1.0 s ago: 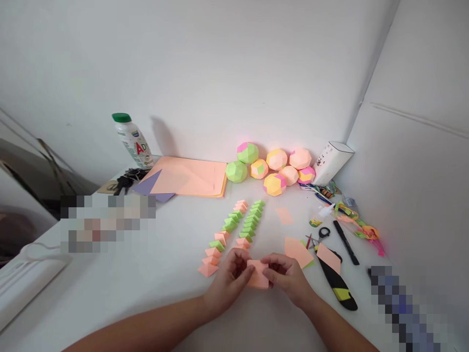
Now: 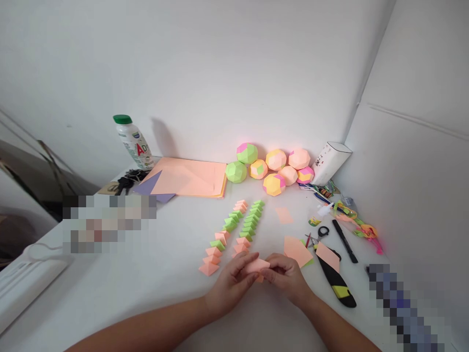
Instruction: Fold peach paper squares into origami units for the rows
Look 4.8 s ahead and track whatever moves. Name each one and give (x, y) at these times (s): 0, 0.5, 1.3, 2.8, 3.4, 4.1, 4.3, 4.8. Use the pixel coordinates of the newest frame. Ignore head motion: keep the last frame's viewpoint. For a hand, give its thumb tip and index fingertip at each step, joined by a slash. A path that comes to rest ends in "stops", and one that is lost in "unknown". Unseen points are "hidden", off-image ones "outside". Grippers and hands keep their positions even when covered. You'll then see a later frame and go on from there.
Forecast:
peach origami paper: (257, 267) (259, 275) (258, 279) stops
left hand: (256, 273)/(260, 255) (260, 274)/(268, 275) (260, 275)/(264, 286) (260, 269)/(264, 290) (261, 269)/(260, 295) (254, 261)/(247, 274) (254, 263)/(251, 270) (256, 272)/(249, 276)
right hand: (262, 270)/(265, 279) (264, 270)/(266, 268) (265, 269)/(267, 271) (263, 269)/(262, 276) (264, 269)/(265, 276) (265, 266)/(266, 275) (264, 267)/(265, 276) (268, 268)/(272, 274)

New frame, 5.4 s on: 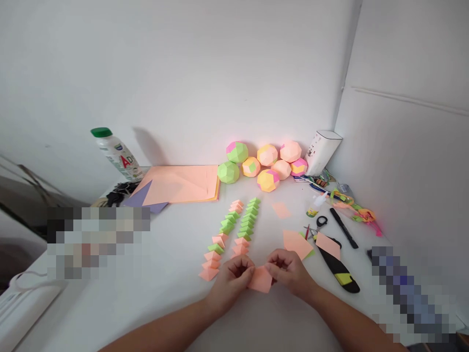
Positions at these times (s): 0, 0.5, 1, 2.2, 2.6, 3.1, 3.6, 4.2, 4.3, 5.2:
peach origami paper: (261, 279) (257, 274) (259, 271) (260, 272) (259, 264) (259, 264) (261, 267) stops
left hand: (258, 267)/(250, 276) (253, 259)/(254, 270) (254, 264)/(253, 256) (258, 271)/(254, 256) (256, 274)/(255, 252) (255, 274)/(261, 255) (261, 275)/(268, 270) (261, 272)/(266, 278) (260, 272)/(266, 281) (257, 276)/(268, 264)
right hand: (264, 266)/(268, 273) (267, 259)/(262, 260) (263, 262)/(261, 263) (262, 265)/(268, 272) (261, 268)/(270, 275) (262, 270)/(266, 275) (262, 267)/(262, 274) (263, 270)/(277, 275) (263, 270)/(272, 268) (264, 268)/(263, 269)

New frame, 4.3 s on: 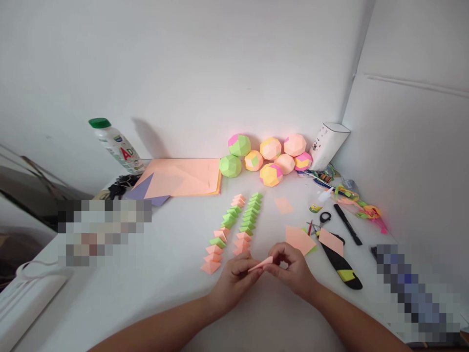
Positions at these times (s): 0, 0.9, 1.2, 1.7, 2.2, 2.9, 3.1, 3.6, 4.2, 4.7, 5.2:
peach origami paper: (262, 263) (262, 264) (262, 263) (262, 266) (261, 267) (260, 266) (260, 267) (260, 270) (260, 273) (259, 274) (262, 270)
left hand: (262, 267)/(268, 275) (259, 270)/(270, 260) (260, 270)/(268, 264) (260, 270)/(264, 281) (261, 270)/(261, 283) (259, 263)/(256, 275) (260, 265)/(256, 277) (259, 264)/(259, 275) (258, 264)/(260, 279) (259, 269)/(252, 277) (252, 265)/(248, 275)
right hand: (265, 265)/(274, 263) (266, 264)/(266, 264) (265, 264)/(265, 264) (266, 262)/(268, 264) (268, 259)/(271, 264) (265, 262)/(264, 265) (264, 264)/(262, 268) (263, 264)/(261, 268) (263, 265)/(263, 269) (262, 270)/(262, 274) (271, 261)/(269, 265)

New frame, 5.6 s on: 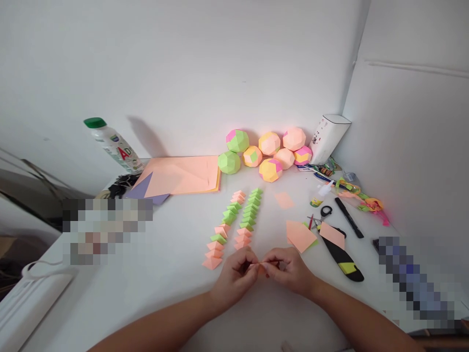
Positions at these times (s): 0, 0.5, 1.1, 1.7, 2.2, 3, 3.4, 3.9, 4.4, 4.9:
peach origami paper: (262, 271) (263, 259) (260, 269) (263, 271) (262, 266) (263, 259) (263, 261) (265, 266) stops
left hand: (258, 264)/(255, 272) (253, 256)/(249, 265) (255, 255)/(254, 270) (262, 265)/(256, 269) (258, 261)/(266, 252) (260, 261)/(266, 252) (262, 260)/(268, 256) (262, 262)/(270, 260) (262, 261)/(267, 270) (262, 260)/(260, 276)
right hand: (266, 265)/(266, 272) (277, 251)/(278, 257) (265, 255)/(267, 262) (263, 259)/(260, 257) (263, 261)/(272, 268) (265, 256)/(270, 262) (266, 255)/(265, 257) (265, 258)/(265, 258) (265, 259)/(265, 261) (266, 255)/(264, 258)

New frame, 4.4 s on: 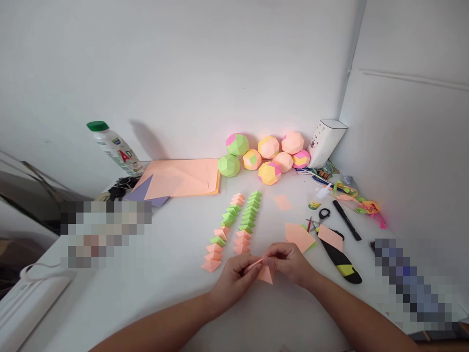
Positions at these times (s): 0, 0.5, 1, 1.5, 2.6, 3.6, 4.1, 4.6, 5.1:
peach origami paper: (264, 270) (262, 267) (262, 262) (263, 267) (268, 267) (263, 265) (268, 258) (262, 262) (258, 264)
left hand: (260, 263)/(265, 271) (261, 262)/(259, 278) (263, 259)/(261, 262) (261, 257)/(259, 262) (250, 249)/(246, 259) (255, 259)/(251, 262) (249, 247)/(247, 254) (252, 251)/(250, 247) (257, 262)/(258, 246)
right hand: (263, 260)/(263, 262) (265, 257)/(262, 259) (264, 258)/(257, 257) (263, 259)/(258, 264) (265, 256)/(267, 265) (271, 251)/(273, 253) (269, 249)/(273, 257) (268, 249)/(266, 253) (265, 258)/(261, 255)

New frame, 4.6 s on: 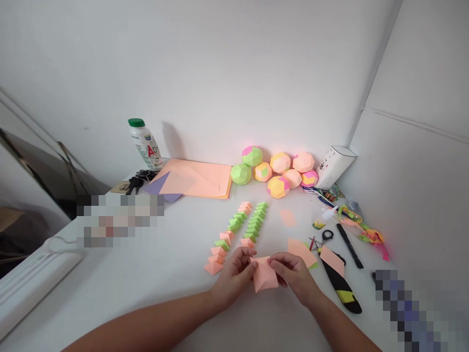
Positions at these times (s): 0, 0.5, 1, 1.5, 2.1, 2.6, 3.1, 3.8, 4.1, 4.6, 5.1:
peach origami paper: (265, 274) (260, 275) (260, 276) (260, 274) (258, 272) (258, 272) (262, 274) (262, 279) (262, 279) (260, 286) (265, 268)
left hand: (257, 260)/(253, 257) (261, 272)/(262, 257) (263, 272)/(265, 261) (263, 272)/(264, 261) (261, 270)/(262, 263) (262, 269)/(258, 277) (262, 268)/(264, 275) (264, 269)/(269, 274) (263, 269)/(267, 275) (264, 273)/(254, 281) (265, 272)/(262, 278)
right hand: (272, 261)/(268, 265) (268, 270)/(263, 266) (266, 270)/(262, 272) (267, 271)/(261, 271) (267, 274)/(259, 277) (265, 271)/(262, 274) (265, 271)/(264, 278) (265, 271)/(264, 275) (265, 271)/(264, 276) (267, 276)/(271, 283) (271, 271)/(277, 288)

